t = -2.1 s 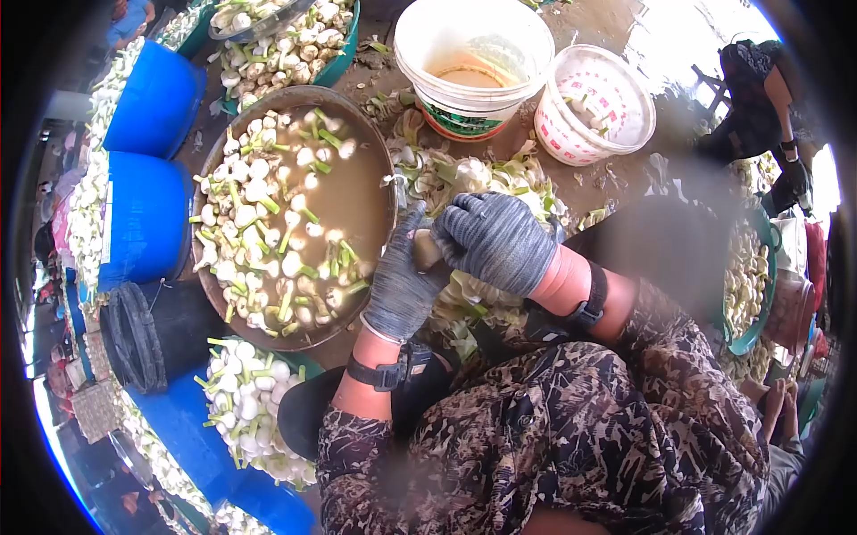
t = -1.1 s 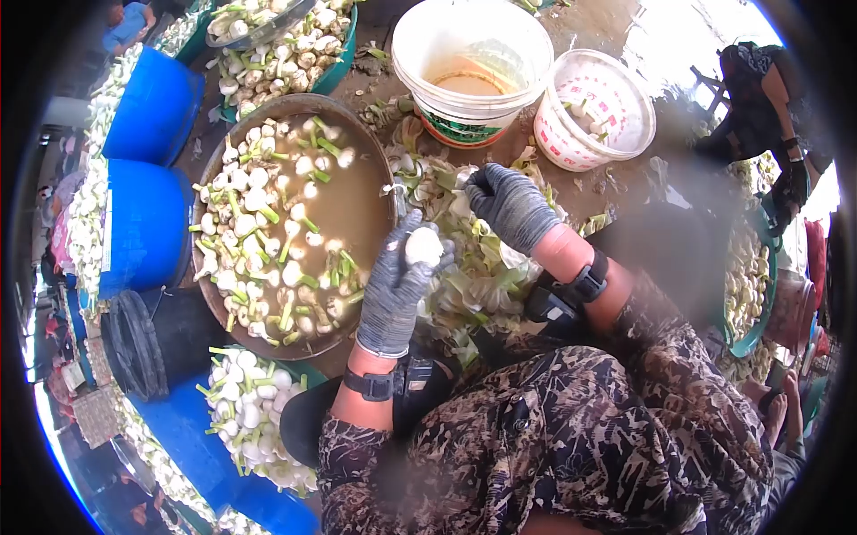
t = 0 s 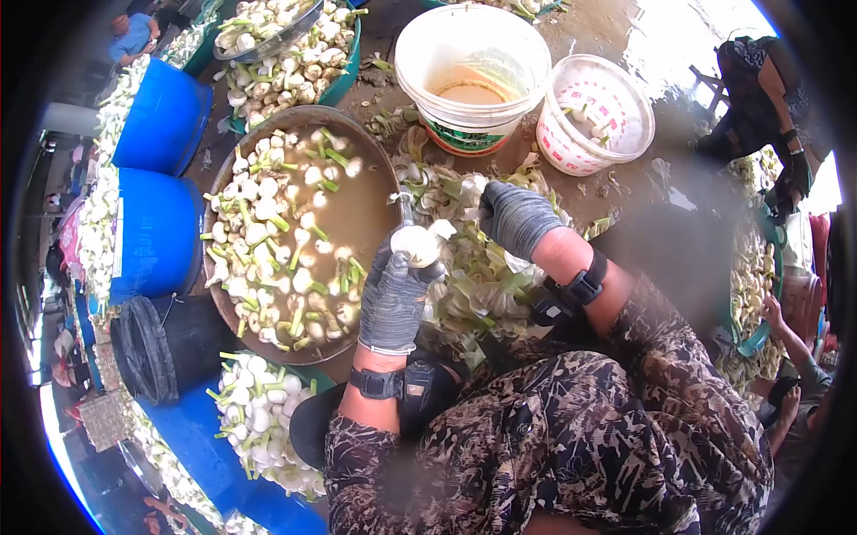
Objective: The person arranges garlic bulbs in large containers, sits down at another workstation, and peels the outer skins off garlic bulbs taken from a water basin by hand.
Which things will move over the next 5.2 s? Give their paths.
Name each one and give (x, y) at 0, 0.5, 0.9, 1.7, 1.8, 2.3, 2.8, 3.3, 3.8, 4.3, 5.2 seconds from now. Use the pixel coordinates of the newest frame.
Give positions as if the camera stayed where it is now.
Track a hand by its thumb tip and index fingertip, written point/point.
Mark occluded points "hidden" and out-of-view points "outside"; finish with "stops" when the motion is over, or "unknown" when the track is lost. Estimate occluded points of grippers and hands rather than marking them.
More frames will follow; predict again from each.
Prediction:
garlic bulb with green stem: hidden hidden hidden hidden hidden (349, 247) (420, 233) (413, 250) (405, 254) (400, 277) (428, 287)
left hand: (401, 256)/(408, 230) (411, 253)/(411, 228) (422, 247)/(410, 217) (352, 273)/(356, 255) (335, 276)/(337, 257) (345, 262)/(346, 245) (422, 248)/(401, 227) (424, 260)/(401, 235) (412, 259)/(399, 236) (389, 280)/(402, 243) (438, 300)/(426, 243)
right hand: (485, 212)/(487, 202) (450, 234)/(446, 229) (459, 216)/(452, 224) (336, 246)/(344, 232) (323, 252)/(336, 243) (355, 276)/(342, 213) (453, 225)/(451, 211) (437, 234)/(439, 230) (468, 192)/(472, 197) (432, 262)/(426, 249) (440, 270)/(444, 257)

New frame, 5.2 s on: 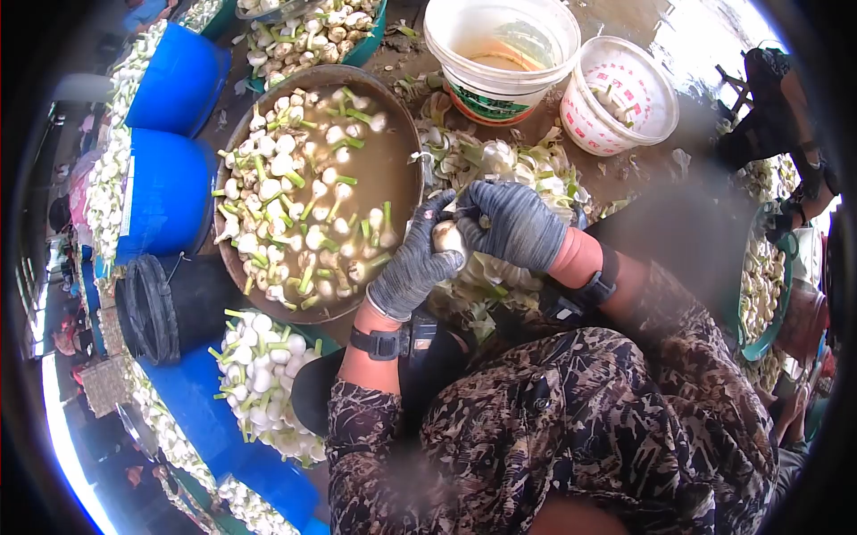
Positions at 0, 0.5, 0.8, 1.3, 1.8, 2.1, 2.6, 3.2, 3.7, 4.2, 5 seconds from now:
garlic bulb with green stem: (449, 241) (438, 221) (450, 226) (443, 232) (422, 212) (453, 216) (451, 201) hidden hidden hidden hidden
garlic bulb with green stem: (387, 237) (387, 237) (387, 237) (387, 237) (387, 237) (387, 237) (387, 237) (387, 237) (382, 189) (447, 186) (434, 207)
left hand: (459, 255)/(449, 197) (445, 222)/(448, 200) (466, 238)/(454, 191) (457, 254)/(450, 193) (414, 217)/(425, 169) (426, 192)/(460, 177) (446, 214)/(432, 162) (411, 215)/(407, 188) (356, 211)/(371, 207) (442, 194)/(437, 172) (429, 211)/(441, 178)
right hand: (462, 224)/(468, 211) (455, 217)/(465, 205) (461, 209)/(470, 206) (462, 211)/(465, 211) (480, 189)/(478, 174) (460, 224)/(445, 189) (509, 143)/(520, 133) (386, 126)/(386, 134) (393, 194)/(389, 182) (480, 172)/(478, 162) (473, 185)/(469, 167)

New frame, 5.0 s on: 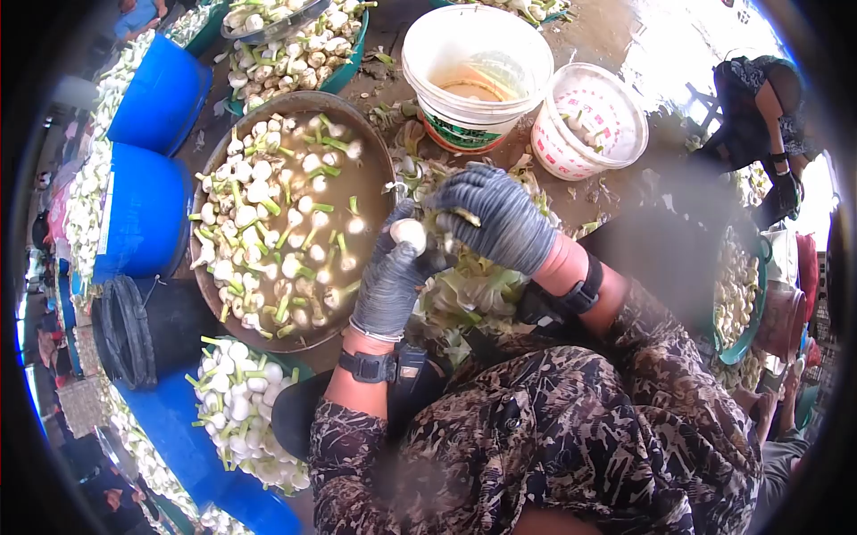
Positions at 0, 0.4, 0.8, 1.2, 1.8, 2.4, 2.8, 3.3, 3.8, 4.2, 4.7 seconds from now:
garlic bulb with green stem: (408, 237) (426, 250) (431, 247) (414, 246) hidden hidden hidden hidden hidden hidden hidden
garlic bulb with green stem: (355, 225) (355, 225) (355, 225) (355, 225) (355, 225) (316, 223) (379, 231) (439, 232) (389, 233) (460, 224) (496, 207)
left hand: (406, 243)/(416, 210) (444, 261)/(441, 225) (441, 261)/(432, 211) (400, 231)/(415, 224) (469, 278)/(464, 255) (325, 248)/(319, 235) (401, 232)/(397, 210) (428, 235)/(416, 210) (380, 243)/(394, 221) (408, 241)/(398, 215) (410, 233)/(432, 200)
right hand: (449, 217)/(444, 200) (443, 235)/(448, 228) (445, 227)/(447, 221) (443, 250)/(447, 240) (554, 108)/(564, 94) (358, 224)/(354, 204) (419, 229)/(413, 198) (452, 213)/(456, 209) (446, 208)/(446, 197) (438, 233)/(446, 227) (463, 211)/(459, 201)

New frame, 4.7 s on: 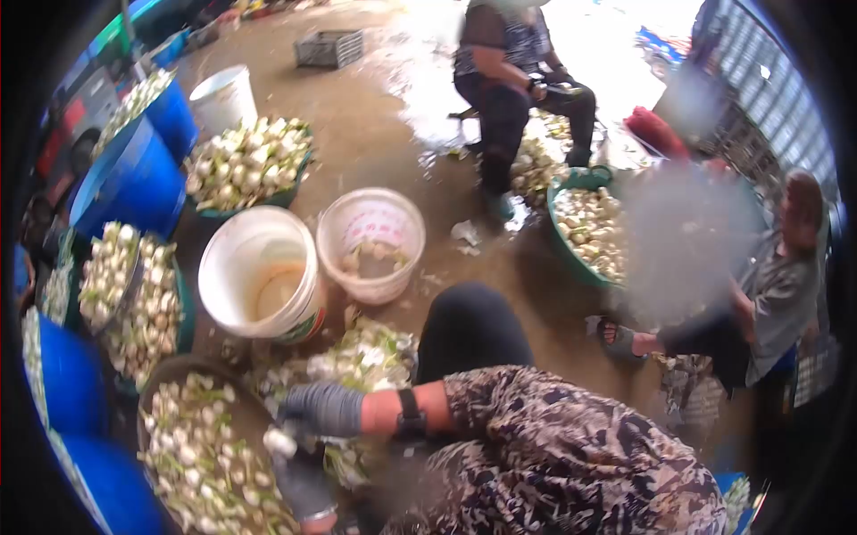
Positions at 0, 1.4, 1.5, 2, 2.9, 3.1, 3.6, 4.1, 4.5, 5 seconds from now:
garlic bulb with green stem: (279, 441) (290, 459) (297, 459) (307, 449) (291, 441) (303, 397) hidden hidden hidden hidden
garlic bulb with green stem: (283, 476) (283, 476) (283, 476) (283, 476) (283, 476) (283, 476) (283, 476) (273, 444) (290, 423) (294, 422)
left hand: (278, 457)/(278, 424) (297, 459)/(284, 431) (305, 463)/(299, 439) (316, 457)/(286, 430) (273, 445)/(282, 431) (311, 437)/(290, 421) (265, 470)/(254, 455) (262, 473)/(279, 461) (275, 447)/(272, 434) (288, 438)/(277, 430)
right hand: (295, 425)/(288, 419) (301, 448)/(290, 441) (302, 450)/(296, 443) (303, 436)/(304, 425) (304, 441)/(297, 419) (296, 391)/(292, 387) (267, 453)/(252, 450) (262, 441)/(264, 437) (286, 417)/(283, 409) (292, 423)/(296, 416)

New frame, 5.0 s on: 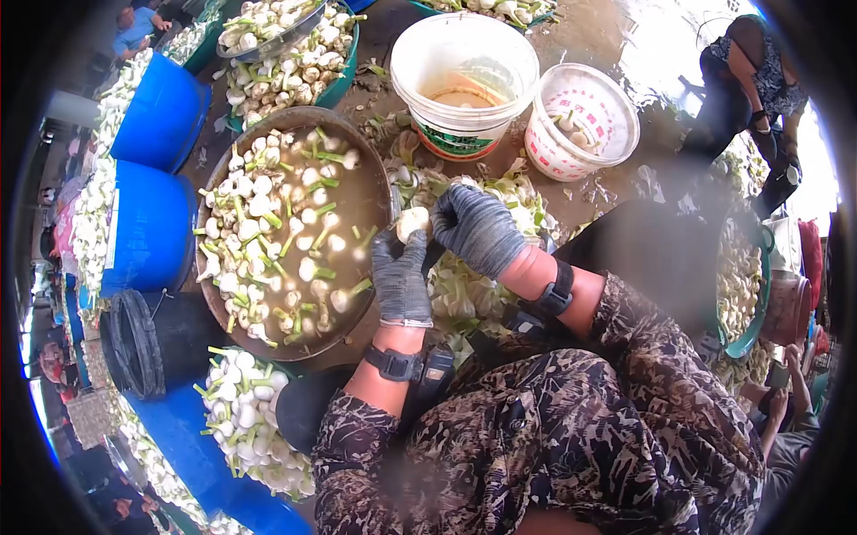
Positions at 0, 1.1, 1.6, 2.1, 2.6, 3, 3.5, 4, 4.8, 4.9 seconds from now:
garlic bulb with green stem: (412, 223) (406, 237) (407, 240) (410, 247) (415, 263) (415, 266) (399, 254) (436, 251) hidden hidden
left hand: (416, 229)/(405, 216) (406, 243)/(395, 221) (412, 241)/(396, 225) (386, 248)/(410, 223) (436, 273)/(422, 226) (431, 277)/(420, 230) (381, 234)/(400, 227) (456, 253)/(452, 230) (342, 256)/(343, 237) (327, 256)/(335, 243)
right hand: (436, 216)/(442, 212) (451, 205)/(455, 198) (431, 229)/(437, 224) (481, 172)/(486, 161) (435, 246)/(434, 236) (431, 256)/(431, 243) (430, 243)/(430, 254) (440, 225)/(442, 216) (362, 276)/(354, 271) (362, 275)/(354, 270)

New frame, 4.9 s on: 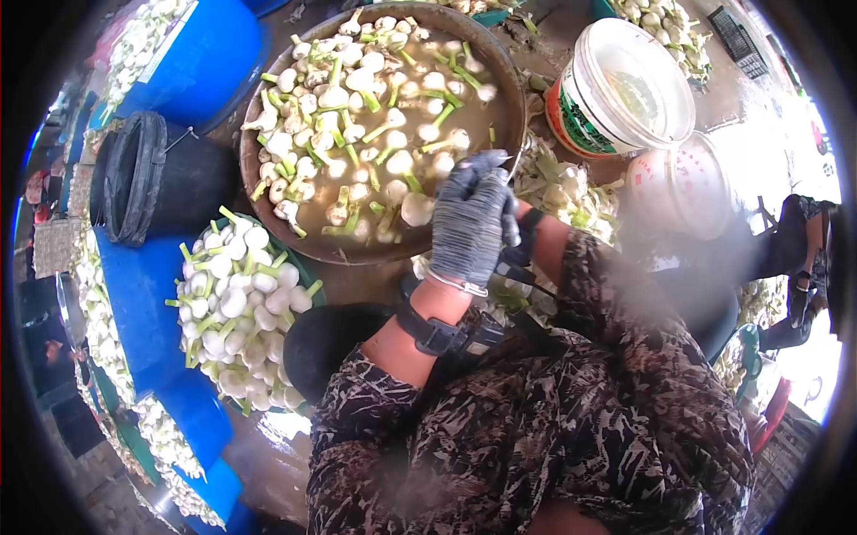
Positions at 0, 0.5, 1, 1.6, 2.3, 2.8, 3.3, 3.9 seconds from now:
garlic bulb with green stem: (416, 209) (591, 208) (595, 209) (580, 197) (592, 225) (583, 234) (585, 213) (648, 117)
left hand: (498, 172)/(507, 164) (565, 202)/(571, 193) (578, 216)/(564, 182) (567, 195)/(572, 188) (594, 234)/(594, 216) (582, 255)/(588, 203) (557, 190)/(580, 210) (568, 216)/(561, 173)
right hand: (454, 206)/(446, 196) (600, 203)/(603, 180) (610, 205)/(615, 202) (607, 210)/(619, 178) (602, 219)/(603, 218) (587, 214)/(590, 204) (543, 261)/(532, 252) (650, 127)/(630, 125)

